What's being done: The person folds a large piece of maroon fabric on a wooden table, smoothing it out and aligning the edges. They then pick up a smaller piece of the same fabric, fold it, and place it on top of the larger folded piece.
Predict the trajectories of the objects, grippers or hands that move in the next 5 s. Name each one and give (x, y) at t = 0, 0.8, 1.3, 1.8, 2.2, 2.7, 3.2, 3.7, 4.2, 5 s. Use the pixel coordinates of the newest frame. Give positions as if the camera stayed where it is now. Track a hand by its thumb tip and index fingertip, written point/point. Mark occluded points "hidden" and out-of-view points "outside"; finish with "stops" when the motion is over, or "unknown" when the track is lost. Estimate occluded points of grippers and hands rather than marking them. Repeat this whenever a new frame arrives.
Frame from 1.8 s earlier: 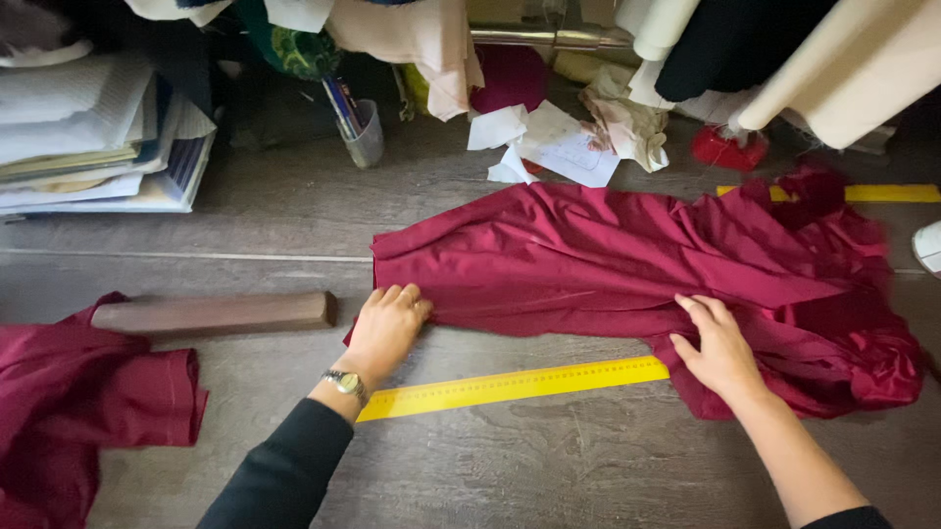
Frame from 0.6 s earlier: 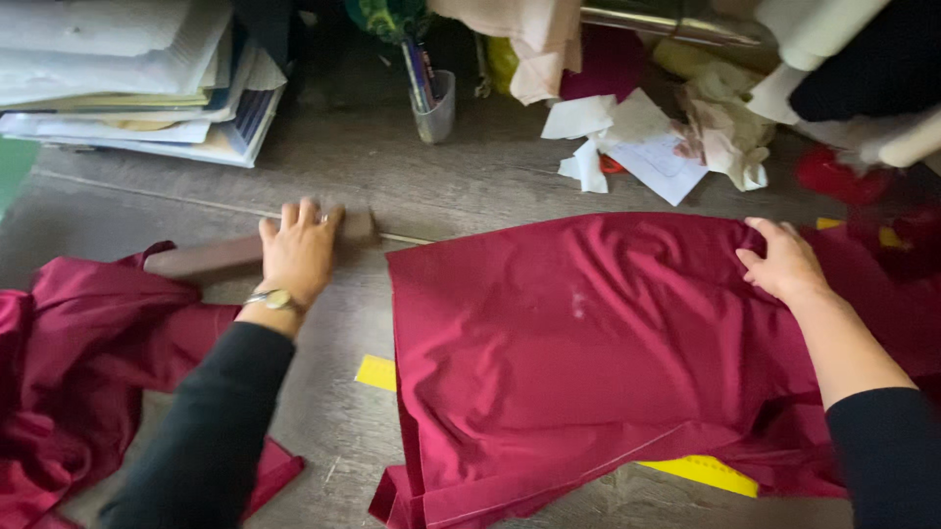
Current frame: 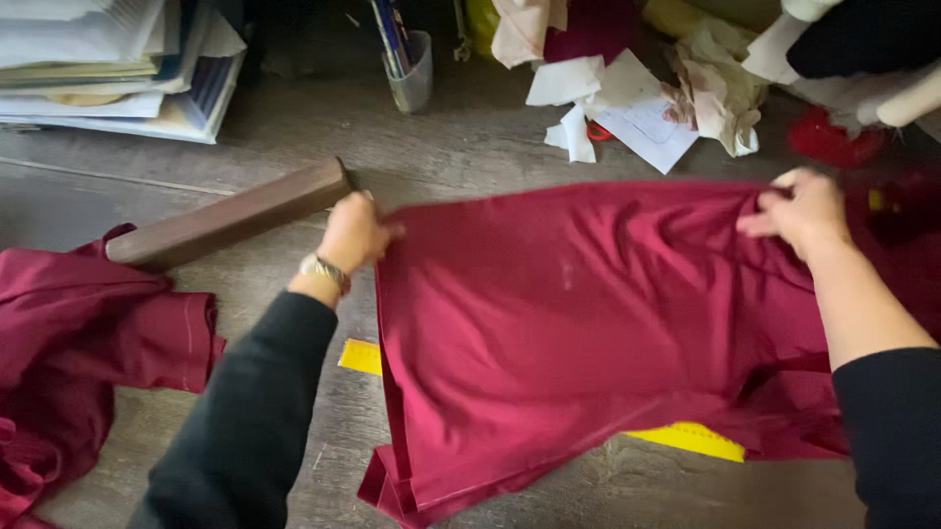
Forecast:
large maroon fabric with chalk line: (625, 316) (624, 279) (637, 312) (641, 325) (649, 332) (652, 336) (637, 302) (672, 335) (638, 332) (625, 328)
yellow ruler: (669, 435) (669, 435) (669, 435) (669, 435) (658, 424) (658, 435) (759, 526) outside stops
left hand: (403, 233)/(375, 228) (440, 498)/(451, 448) (395, 516)/(398, 503) outside/(403, 514) (380, 502)/(394, 487) (382, 512)/(388, 497) (389, 518)/(391, 487) (363, 515)/(348, 504) (355, 471)/(328, 475) (344, 493)/(326, 481)
right hand: (762, 198)/(764, 190) (768, 363)/(766, 337) (756, 411)/(754, 402) (735, 460)/(734, 454) (691, 459)/(678, 423) (737, 485)/(706, 443) outside (858, 409)/(850, 392) (695, 424)/(682, 406) (651, 438)/(648, 438)

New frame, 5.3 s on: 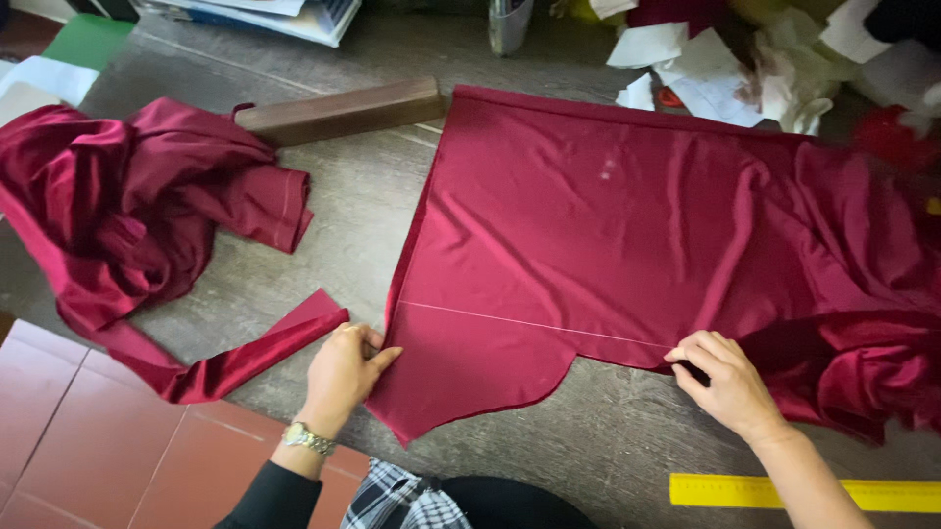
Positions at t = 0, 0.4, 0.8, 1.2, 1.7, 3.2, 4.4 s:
left hand: (398, 354)/(377, 353) (386, 345)/(367, 343) (390, 381)/(371, 388) (373, 388)/(358, 400) (390, 404)/(360, 406) (446, 416)/(436, 407) (474, 251)/(476, 235)
right hand: (674, 368)/(671, 363) (674, 366)/(670, 362) (672, 365)/(669, 360) (674, 368)/(671, 363) (670, 376)/(665, 365) (529, 394)/(531, 394) (653, 188)/(645, 191)

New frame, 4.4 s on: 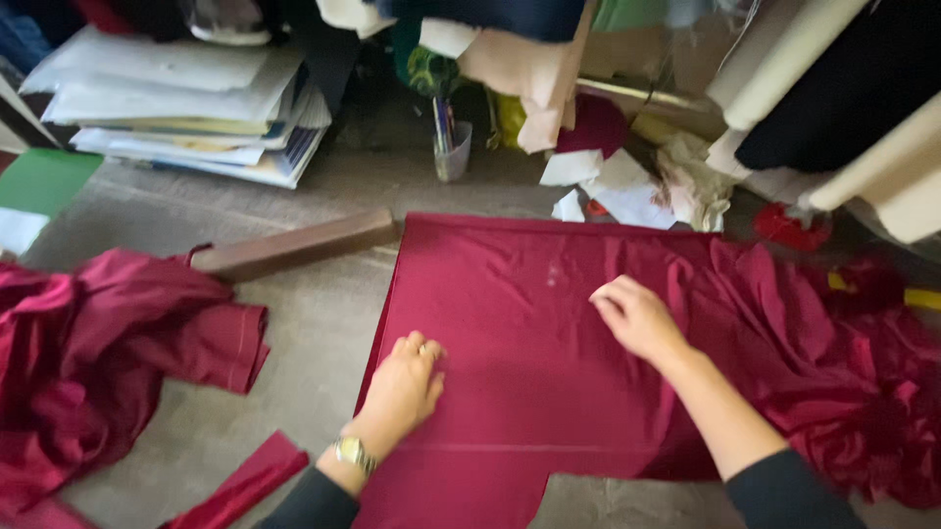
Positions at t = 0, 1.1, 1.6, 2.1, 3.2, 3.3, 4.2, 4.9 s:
large maroon fabric with chalk line: (625, 360) (625, 360) (625, 360) (625, 360) (615, 344) (614, 341) (600, 335) (590, 345)
left hand: (440, 376)/(441, 359) (505, 257)/(501, 221) (448, 249)/(417, 217) (435, 252)/(415, 219) (362, 461)/(338, 442) (364, 461)/(341, 446) (359, 482)/(328, 457) (372, 461)/(345, 443)
right hand: (598, 301)/(592, 303) (561, 233)/(554, 224) (625, 292)/(642, 266) (659, 323)/(673, 296) (686, 432)/(696, 409) (662, 462)/(669, 430) (836, 471)/(866, 460) (885, 497)/(930, 491)

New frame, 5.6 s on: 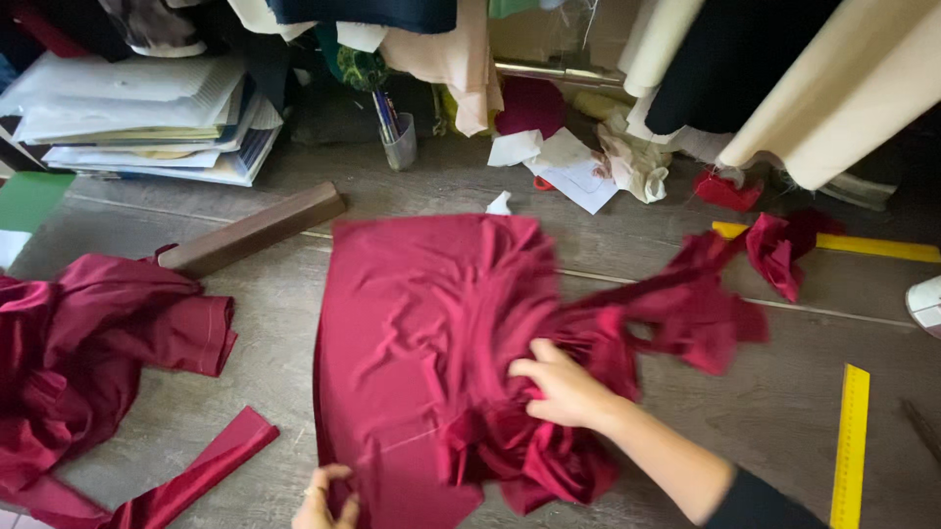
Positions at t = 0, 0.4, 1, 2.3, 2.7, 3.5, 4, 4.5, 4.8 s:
large maroon fabric with chalk line: (470, 353) (424, 382) (457, 385) (489, 375) (483, 370) (412, 363) (411, 370) (473, 351) (483, 342)
left hand: (356, 497)/(346, 478) (516, 512)/(512, 501) (552, 387)/(559, 383) (528, 269)/(544, 233) (586, 319)/(605, 259) (435, 212)/(442, 206) (454, 296)/(472, 256) (446, 232)/(437, 220) (451, 230)/(443, 225)
right hand: (532, 408)/(511, 379) (490, 281)/(488, 279) (621, 504)/(615, 472) (649, 488)/(649, 473) (636, 508)/(656, 499) (639, 452)/(667, 453) (651, 436)/(666, 442) (745, 343)/(762, 339) (712, 312)/(718, 311)

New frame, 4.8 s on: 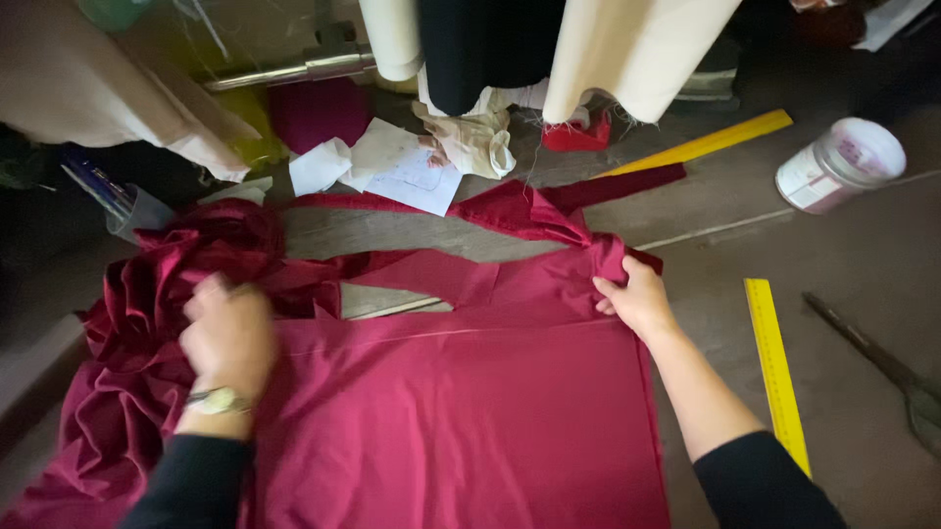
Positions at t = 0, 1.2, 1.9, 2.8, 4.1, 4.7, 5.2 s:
large maroon fabric with chalk line: (375, 404) (376, 438) (379, 440) (381, 396) (380, 419) (352, 420) (343, 427)
left hand: (260, 311)/(249, 307) (156, 267)/(136, 235) (215, 312)/(226, 298) (274, 290)/(238, 254) (331, 366)/(322, 342) outside outside
right hand: (596, 280)/(603, 273) (599, 285)/(604, 277) (601, 286)/(605, 281) (541, 203)/(549, 185) (596, 267)/(596, 250) (678, 453)/(679, 447) (657, 512)/(671, 513)

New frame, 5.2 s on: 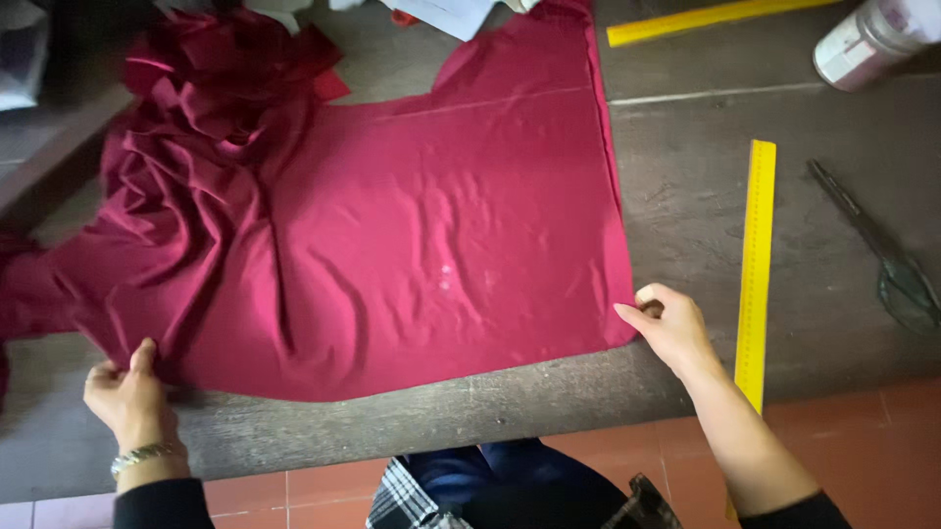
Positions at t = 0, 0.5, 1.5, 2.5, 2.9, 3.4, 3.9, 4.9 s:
large maroon fabric with chalk line: (360, 235) (372, 260) (369, 247) (383, 242) (389, 246) (375, 258) stops
left hand: (148, 341)/(124, 362) (132, 440)/(93, 460) (446, 130)/(426, 122) (467, 113)/(460, 96) (468, 114)/(459, 100) (530, 155)/(523, 106) (396, 175)/(374, 125) (490, 311)/(479, 263)
right hand: (619, 309)/(631, 313) (639, 331)/(651, 325) (565, 75)/(557, 64) (581, 32)/(584, 25) (591, 13)/(593, 5) (523, 43)/(521, 23) (529, 146)/(523, 102) (520, 303)/(521, 257)

